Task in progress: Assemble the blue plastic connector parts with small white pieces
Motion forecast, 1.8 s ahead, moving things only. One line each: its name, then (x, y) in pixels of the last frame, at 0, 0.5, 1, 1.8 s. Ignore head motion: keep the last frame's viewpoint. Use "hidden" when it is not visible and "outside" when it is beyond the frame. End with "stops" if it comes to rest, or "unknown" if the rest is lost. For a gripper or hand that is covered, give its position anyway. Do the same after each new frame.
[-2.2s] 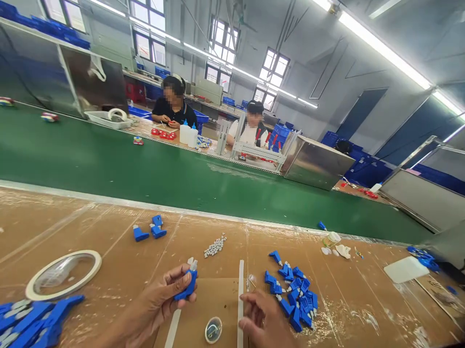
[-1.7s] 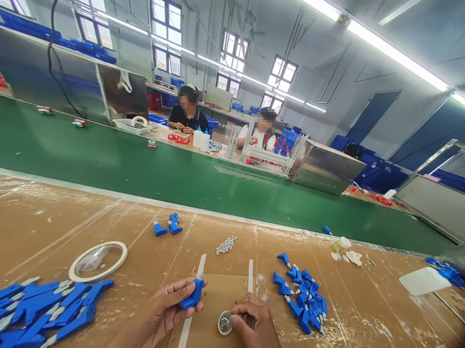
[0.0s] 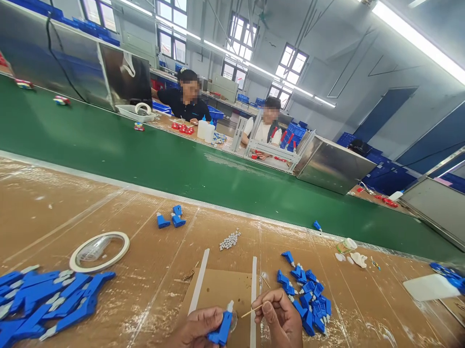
thin wooden glue stick: (251, 310) (245, 315) (237, 321) (233, 323)

